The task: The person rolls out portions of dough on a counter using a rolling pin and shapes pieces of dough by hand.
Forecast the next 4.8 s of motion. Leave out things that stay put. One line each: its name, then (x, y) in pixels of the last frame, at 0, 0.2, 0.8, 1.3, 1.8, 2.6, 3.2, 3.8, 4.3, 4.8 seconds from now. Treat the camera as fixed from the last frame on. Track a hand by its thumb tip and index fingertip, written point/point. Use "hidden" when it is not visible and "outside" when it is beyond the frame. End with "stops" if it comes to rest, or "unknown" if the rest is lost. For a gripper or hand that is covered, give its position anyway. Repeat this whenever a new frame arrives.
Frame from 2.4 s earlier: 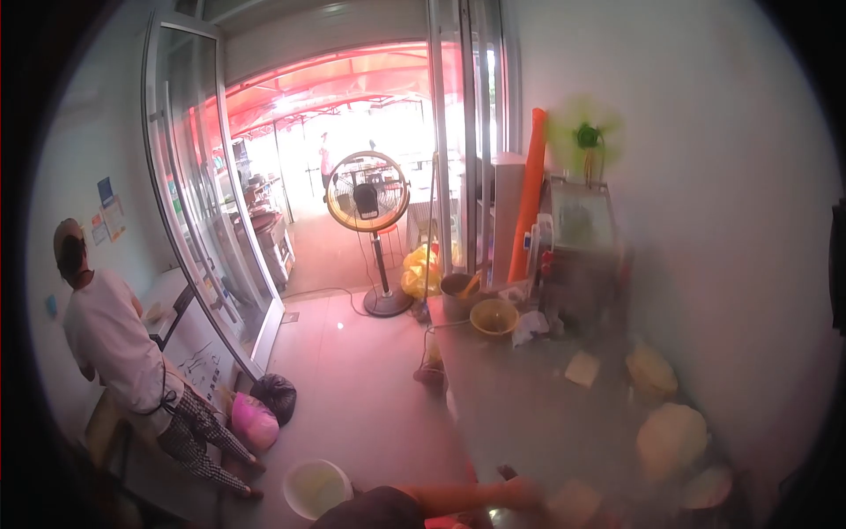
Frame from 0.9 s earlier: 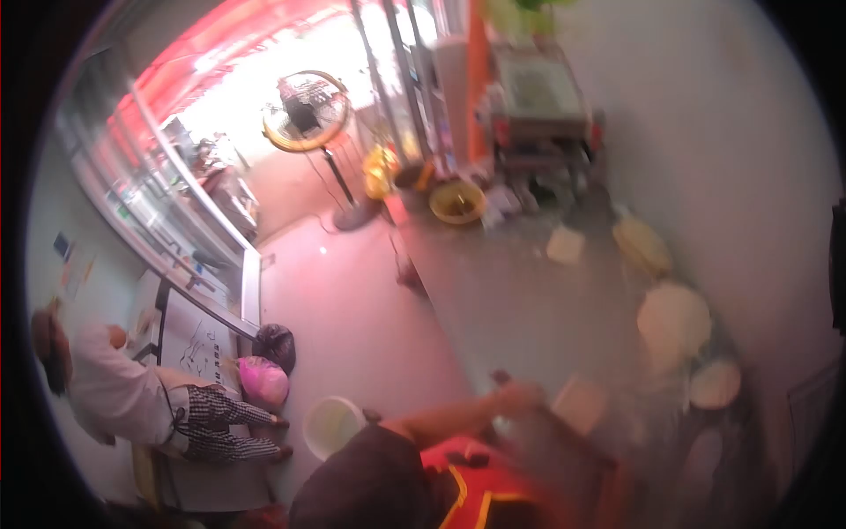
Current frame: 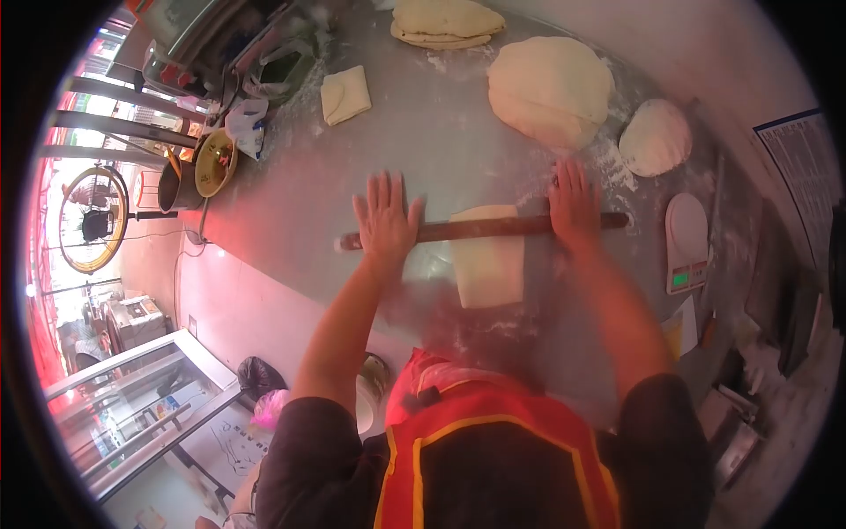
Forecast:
long wooden rolling pin: (484, 227) (482, 225) (490, 316) (481, 292) (481, 318) (378, 201) (347, 191) (347, 191) (347, 191) (338, 192)
rectangular dough sheet: (488, 257) (488, 257) (488, 257) (488, 257) (488, 257) (489, 262) (599, 240) (572, 240) (511, 254) (482, 250)
left hand: (418, 202)/(393, 176) (416, 196)/(390, 168) (424, 331)/(402, 303) (417, 292)/(394, 263) (421, 320)/(402, 290) (336, 279)/(321, 271) (552, 246)/(564, 228) (531, 212)/(540, 202) (470, 246)/(457, 233) (330, 238)/(306, 221)
right hand: (553, 189)/(564, 162) (549, 185)/(559, 157) (565, 316)/(575, 288) (560, 281)/(569, 253) (564, 307)/(577, 278) (479, 226)/(479, 204) (646, 255)/(646, 245) (616, 250)/(611, 245) (557, 261)/(575, 245) (495, 267)/(511, 235)

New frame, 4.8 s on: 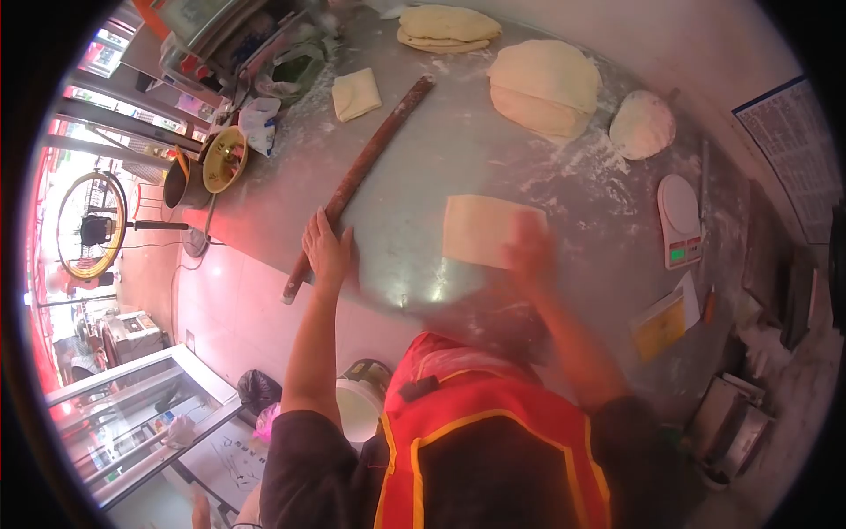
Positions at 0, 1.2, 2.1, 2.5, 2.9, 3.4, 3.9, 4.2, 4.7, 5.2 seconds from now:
long wooden rolling pin: (354, 179) (497, 206) (488, 263) (480, 267) (474, 270) (475, 218) (471, 241) (468, 259) (473, 193) (474, 253)
rectangular dough sheet: (492, 231) (503, 216) (485, 229) (414, 228) (466, 237) stops
left hand: (343, 227)/(321, 209) (437, 174)/(419, 145) (431, 289)/(427, 278) (430, 301)/(430, 292) (396, 294)/(396, 275) (407, 182)/(386, 158) (396, 229)/(383, 204) (397, 250)/(381, 220) (405, 147)/(378, 124) (408, 232)/(382, 206)
right hand: (504, 248)/(518, 216) (584, 197)/(597, 173) (485, 217)/(481, 201) (414, 218)/(412, 199) (525, 269)/(531, 244) (535, 189)/(548, 166) (532, 236)/(542, 209) (533, 261)/(545, 231) (534, 154)/(538, 128) (540, 235)/(551, 211)

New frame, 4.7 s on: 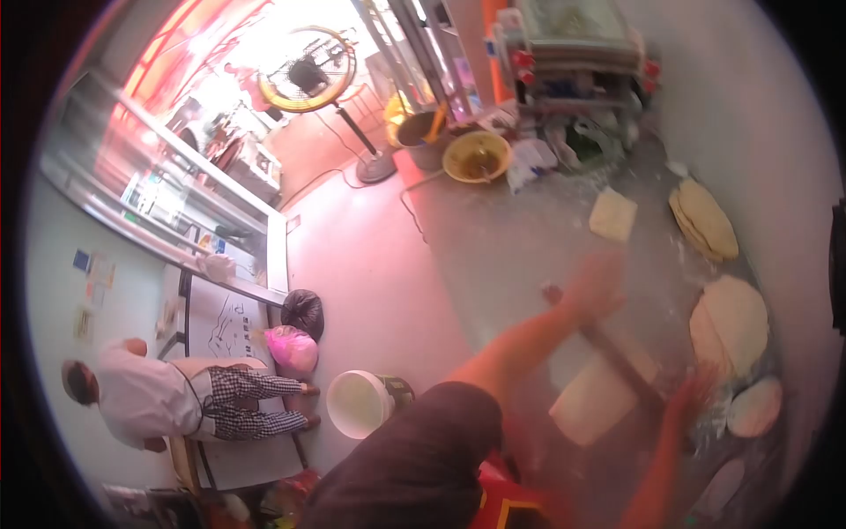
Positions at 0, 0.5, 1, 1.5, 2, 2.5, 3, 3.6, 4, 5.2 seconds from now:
long wooden rolling pin: (619, 362) (578, 411) (592, 412) (642, 354) (587, 355) (576, 350) stops
rectangular dough sheet: (601, 394) (601, 394) (601, 394) (601, 394) (601, 394) (595, 398) (687, 392) (738, 325) stops
small dough piece: (612, 216) (612, 216) (612, 216) (612, 216) (612, 216) (612, 216) (612, 216) (590, 211) (612, 221) (629, 418)
left hand: (622, 297)/(618, 262) (570, 360)/(570, 324) (569, 359)/(576, 326) (634, 292)/(638, 264) (503, 357)/(509, 342) (567, 381)/(575, 347) (651, 389)/(649, 367) (576, 210)/(565, 208) (617, 213)/(611, 205) (620, 416)/(624, 394)
right hand: (685, 377)/(705, 362) (638, 437)/(659, 426) (634, 445)/(660, 432) (699, 371)/(721, 357) (662, 391)/(686, 376) (624, 379)/(632, 370) (736, 398)/(739, 387) (695, 432)/(712, 428) (700, 388)/(722, 385) (638, 424)/(651, 417)

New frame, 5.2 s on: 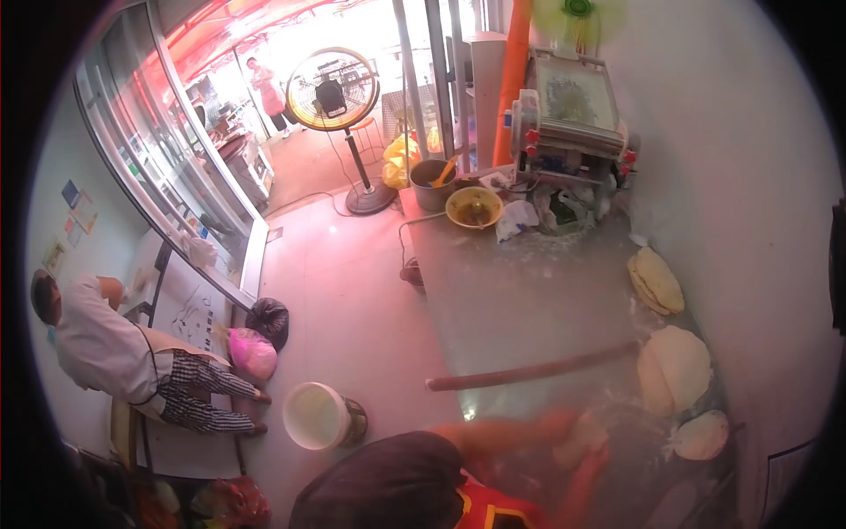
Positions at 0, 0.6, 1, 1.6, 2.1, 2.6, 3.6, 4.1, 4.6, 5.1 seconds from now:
small dough piece: (580, 439) (565, 444) (558, 439) (559, 438) (567, 431) (575, 424) (558, 431) (550, 435) (571, 450) (571, 461)
left hand: (573, 435)/(576, 418) (583, 421)/(586, 431) (578, 413)/(575, 410) (564, 416)/(574, 401) (538, 455)/(559, 435) (544, 459)/(564, 440) (557, 431)/(561, 428) (535, 441)/(531, 435) (562, 421)/(558, 410) (564, 458)/(583, 447)
right hand: (590, 443)/(601, 440) (584, 434)/(601, 424) (583, 424)/(594, 420) (575, 400)/(587, 388) (569, 398)/(581, 383) (547, 421)/(567, 406) (557, 439)/(570, 425) (550, 429)/(558, 417) (566, 476)/(574, 478) (577, 467)/(587, 455)

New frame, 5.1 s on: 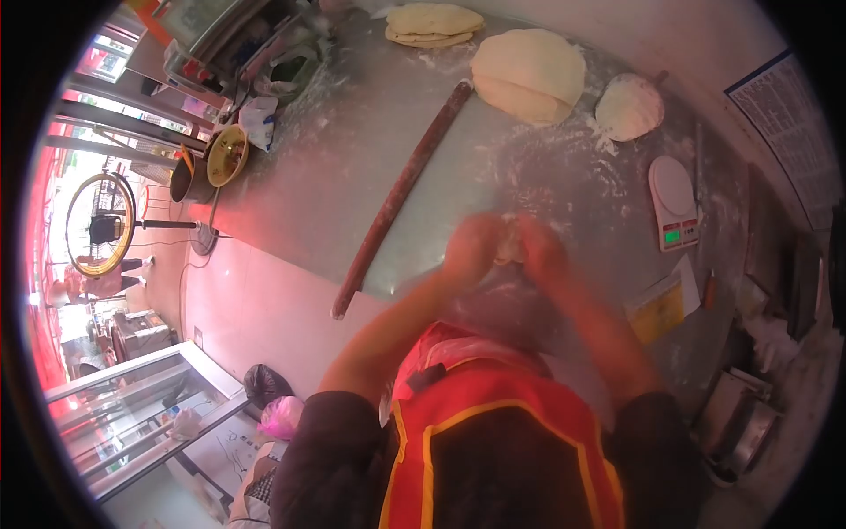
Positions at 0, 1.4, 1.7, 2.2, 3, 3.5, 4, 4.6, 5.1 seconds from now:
small dough piece: (509, 243) (494, 204) hidden hidden hidden (507, 249) (506, 248) (520, 245) (504, 255)
left hand: (499, 246)/(503, 221) (517, 206)/(510, 175) (523, 208)/(510, 182) (520, 210)/(510, 178) (527, 256)/(529, 237) (502, 227)/(498, 204) (510, 266)/(489, 228) (523, 246)/(509, 217) (501, 237)/(495, 219)
right hand: (521, 243)/(518, 223) (538, 196)/(520, 201) (562, 195)/(544, 200) (521, 176)/(523, 178) (502, 214)/(508, 210) (520, 245)/(533, 232) (514, 224)/(523, 220) (534, 234)/(534, 226) (505, 259)/(520, 227)

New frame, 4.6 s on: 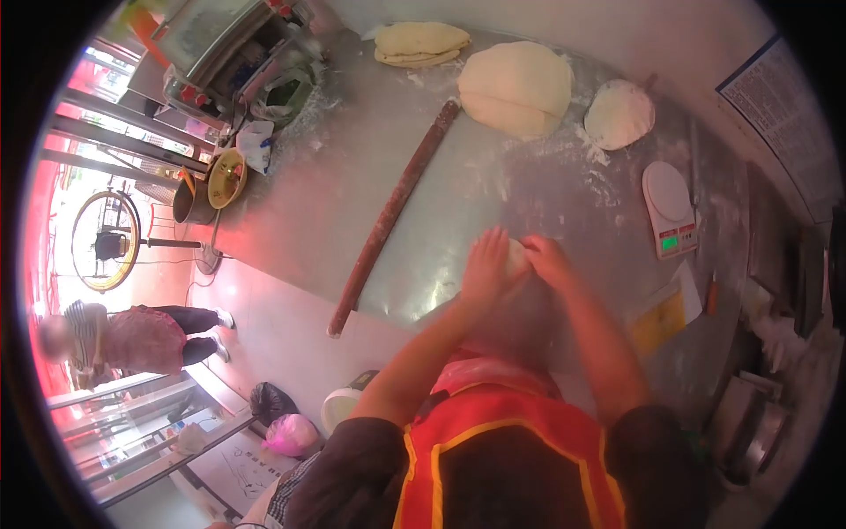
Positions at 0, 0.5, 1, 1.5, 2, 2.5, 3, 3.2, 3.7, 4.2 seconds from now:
long wooden rolling pin: (391, 212) (391, 212) (395, 219) (388, 240) (410, 259) (472, 261) (475, 207) (467, 248) (462, 272) (475, 258)
small dough piece: (514, 261) (498, 271) (492, 257) (486, 242) (476, 246) (481, 224) (481, 224) (481, 224) (446, 235) (466, 243)
left hand: (515, 262)/(500, 233) (492, 254)/(486, 236) (374, 269)/(354, 251) (367, 291)/(358, 279) (372, 315)/(369, 306) (411, 260)/(395, 230) (417, 176)/(400, 149) (408, 257)/(404, 236) (418, 294)/(416, 284) (419, 263)/(400, 233)
right hand: (525, 249)/(525, 242) (496, 276)/(509, 243) (538, 212)/(544, 191) (458, 260)/(453, 231) (476, 249)/(483, 204) (556, 270)/(570, 243) (551, 185)/(563, 156) (535, 253)/(546, 223) (426, 232)/(424, 221) (534, 232)/(543, 204)

